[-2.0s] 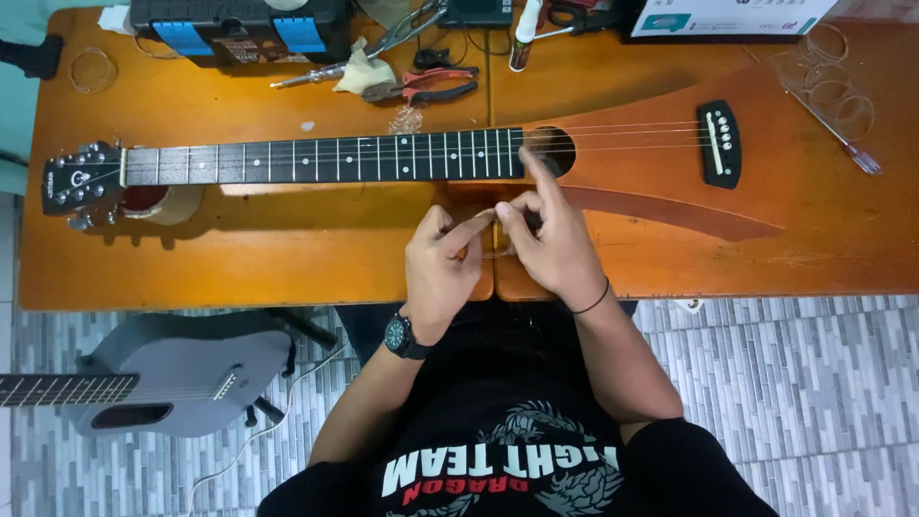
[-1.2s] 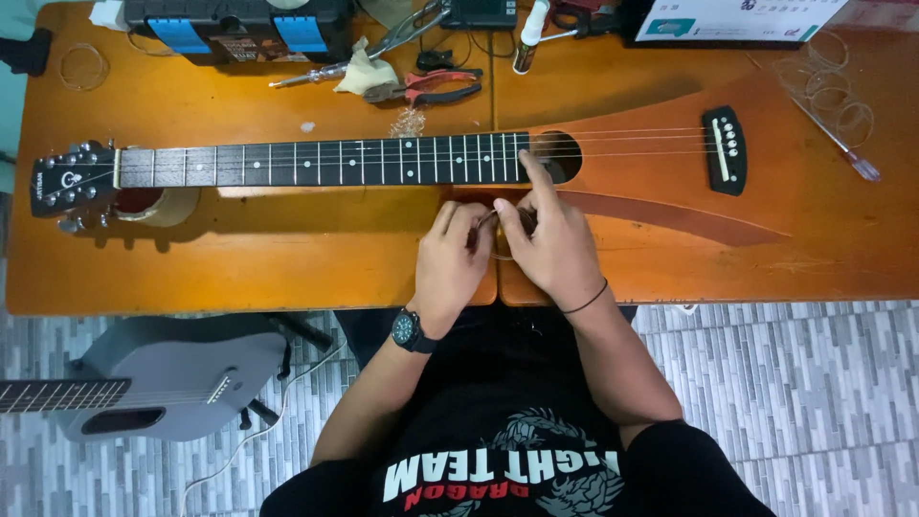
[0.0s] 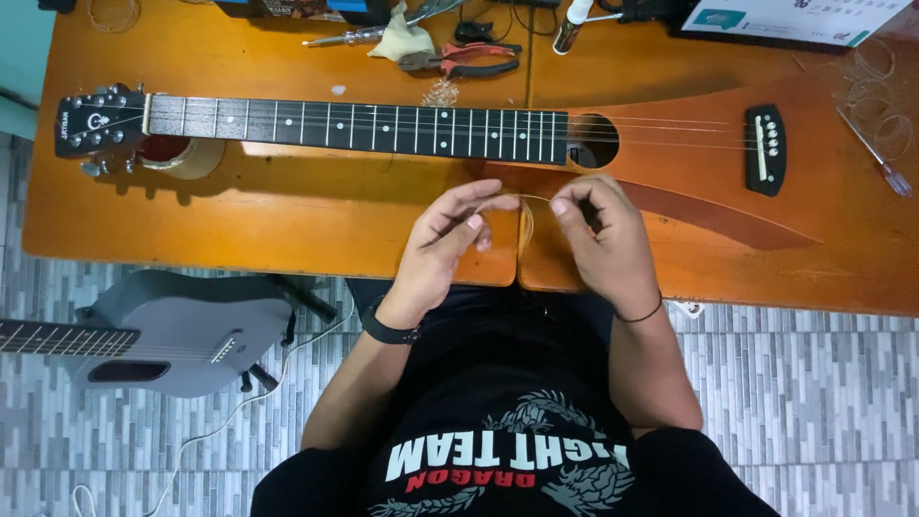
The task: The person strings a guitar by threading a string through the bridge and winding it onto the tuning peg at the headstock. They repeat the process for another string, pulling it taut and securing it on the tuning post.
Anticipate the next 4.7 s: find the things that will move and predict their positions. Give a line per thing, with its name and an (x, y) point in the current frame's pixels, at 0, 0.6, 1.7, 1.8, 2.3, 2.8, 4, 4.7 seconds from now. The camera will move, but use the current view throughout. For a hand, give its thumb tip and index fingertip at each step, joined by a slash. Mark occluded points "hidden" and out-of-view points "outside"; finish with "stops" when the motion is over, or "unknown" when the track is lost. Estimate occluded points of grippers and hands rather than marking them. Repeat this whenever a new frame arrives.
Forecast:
bronze guitar string: (523, 213) (518, 231) (543, 221) (540, 217) (515, 226) (522, 204) (521, 228) (550, 218)
left hand: (479, 216)/(497, 180) (488, 217)/(489, 206) (535, 234)/(534, 224) (530, 237)/(530, 229) (497, 262)/(519, 260) (517, 223)/(517, 211) (456, 207)/(472, 208) (251, 158)/(293, 161)
right hand: (560, 200)/(557, 200) (544, 258)/(543, 260) (597, 227)/(590, 236) (584, 223)/(581, 230) (538, 223)/(541, 223) (532, 196)/(532, 192) (622, 190)/(609, 181) (742, 179)/(731, 158)

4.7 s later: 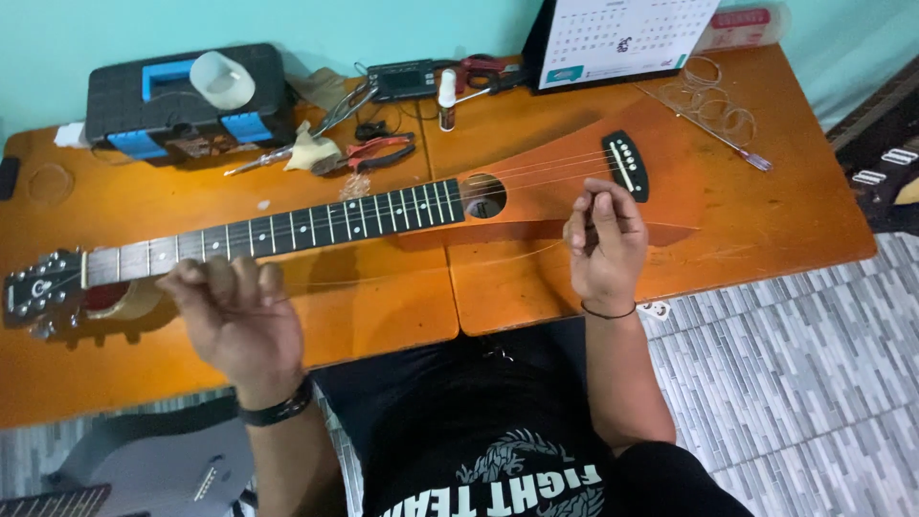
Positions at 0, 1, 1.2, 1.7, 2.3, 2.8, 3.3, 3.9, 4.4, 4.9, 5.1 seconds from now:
bronze guitar string: (445, 270) (506, 260) (513, 245) (459, 171) (448, 187) (451, 205) (469, 198) (467, 230) (444, 207) (437, 202) (393, 210)
left hand: (165, 287)/(204, 280) (455, 289)/(447, 289) (394, 276)/(392, 267) (269, 170)/(257, 176) (259, 169)/(256, 181) (275, 179)/(269, 189) (313, 179)/(309, 188) (283, 167)/(273, 175) (267, 172)/(255, 182) (251, 205)/(250, 216) (153, 227)/(156, 243)
right hand: (602, 198)/(589, 183) (545, 237)/(540, 223) (632, 210)/(608, 199) (676, 165)/(657, 160) (656, 173)/(628, 161) (645, 165)/(622, 159) (652, 155)/(645, 164) (651, 167)/(629, 176) (625, 171)/(629, 176) stops

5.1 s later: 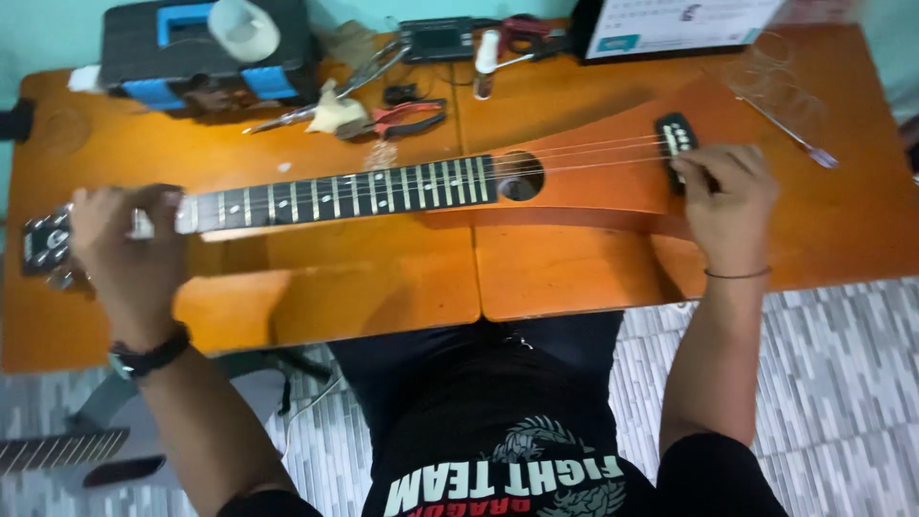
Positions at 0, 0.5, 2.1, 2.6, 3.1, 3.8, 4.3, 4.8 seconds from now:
bronze guitar string: (424, 184) (384, 188) (553, 121) (553, 121) (553, 121) (553, 121) (532, 125) (512, 128)
white bridge pin: hidden hidden hidden hidden hidden hidden outside (772, 143)
left hand: (171, 185)/(175, 202) (84, 169)/(78, 172) (257, 75)/(215, 18) (263, 68)/(219, 6) (258, 66)/(223, 4) (258, 55)/(231, 12) (348, 66)/(355, 39) (632, 266)/(670, 164)
right hand: (682, 156)/(680, 158) (681, 160)/(677, 163) (244, 16)/(276, 23) unknown

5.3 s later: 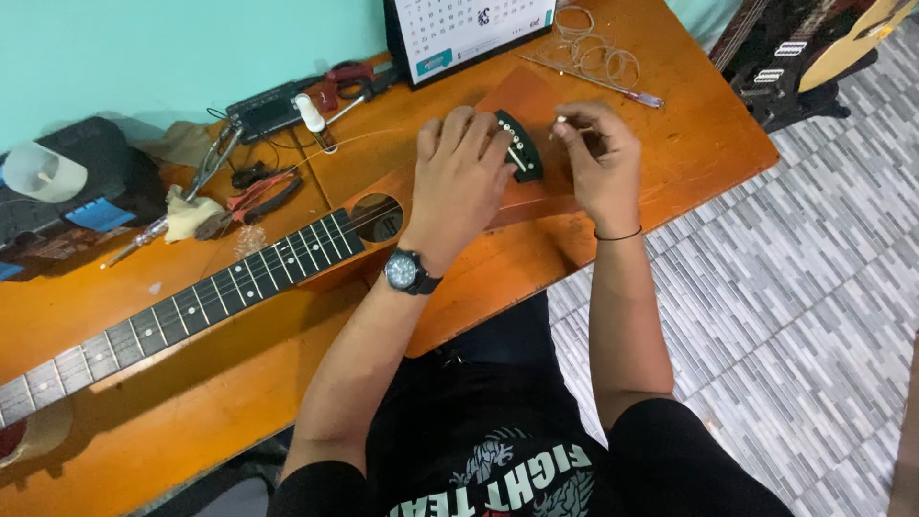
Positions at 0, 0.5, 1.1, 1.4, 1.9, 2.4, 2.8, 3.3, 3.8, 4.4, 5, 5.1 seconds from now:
bronze guitar string: (345, 155) (340, 160) (336, 178) (333, 180) (331, 182) (333, 181) (334, 181) (332, 181) (337, 180) (343, 168) (391, 150) (310, 160)
white bridge pin: (559, 126) (534, 134) (527, 139) (530, 136) (528, 138) (524, 143) (521, 140) (519, 141) hidden hidden hidden hidden
left hand: (507, 163)/(509, 135) (506, 145)/(502, 138) (503, 134)/(498, 135) (505, 133)/(499, 130) (501, 135)/(498, 131) (500, 135)/(496, 128) (499, 133)/(494, 128) (502, 129)/(498, 122) (494, 137)/(504, 125) (489, 132)/(500, 120) (354, 145)/(349, 147) (234, 165)/(232, 170)
right hand: (555, 122)/(558, 108) (535, 130)/(534, 124) (530, 134)/(528, 130) (535, 129)/(532, 124) (534, 129)/(533, 126) (527, 135)/(521, 136) (531, 136)/(518, 137) (534, 139)/(519, 142) (555, 161)/(522, 142) (547, 158)/(523, 147) (485, 154)/(482, 148) (438, 158)/(435, 161)

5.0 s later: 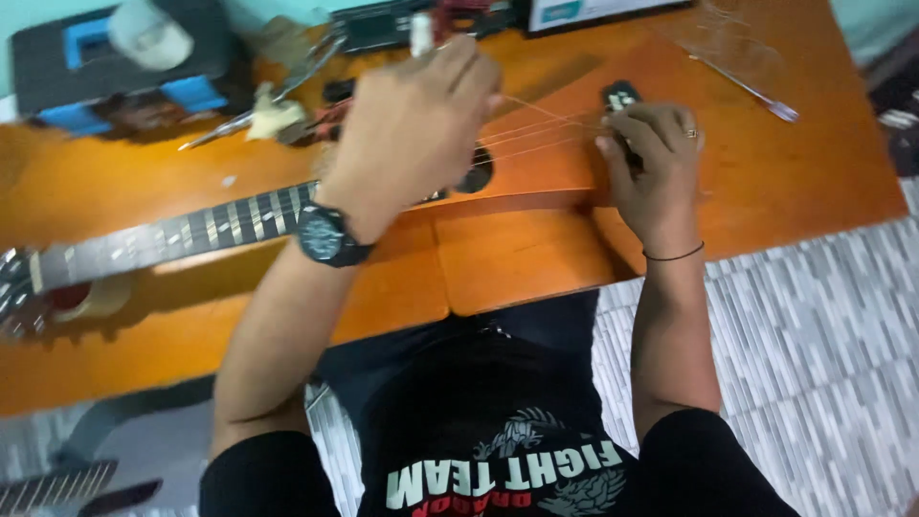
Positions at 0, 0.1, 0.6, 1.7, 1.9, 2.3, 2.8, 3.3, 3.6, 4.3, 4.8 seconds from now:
bronze guitar string: (517, 102) (424, 93) (46, 193) (232, 234) (232, 233) (183, 262) (204, 264) (216, 244) (227, 239) (224, 240) (233, 231)
left hand: (489, 86)/(482, 88) (373, 77)/(368, 82) outside outside outside outside outside outside outside outside outside
right hand: (605, 132)/(605, 125) (556, 123)/(552, 126) (171, 172)/(179, 168) (63, 274)/(44, 286) (74, 273)/(42, 283) outside outside outside (3, 275)/(4, 286) (8, 269)/(16, 282) (10, 268)/(16, 275)

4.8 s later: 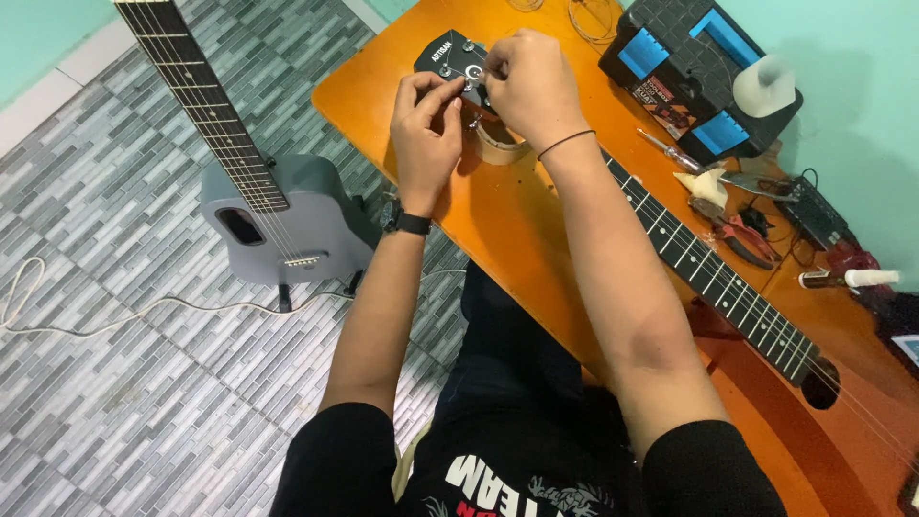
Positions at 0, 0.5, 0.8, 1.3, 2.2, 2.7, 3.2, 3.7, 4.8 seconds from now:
bronze guitar string: (675, 244) (671, 238) (673, 241) (670, 246) (654, 235) (701, 277) (690, 271) (685, 263) (679, 260)
left hand: (453, 97)/(462, 79) (452, 93)/(461, 80) (453, 86)/(455, 85) (435, 85)/(438, 94) (441, 85)/(446, 90) (443, 84)/(443, 91) (445, 84)/(444, 92) (444, 86)/(444, 94) (439, 90)/(440, 100)
right hand: (499, 73)/(491, 79) (490, 71)/(484, 82) (476, 75)/(472, 76) (487, 78)/(475, 74) (499, 83)/(472, 82) (524, 87)/(508, 75) (543, 121)/(540, 124) (547, 114)/(537, 117) (547, 128)/(534, 121)

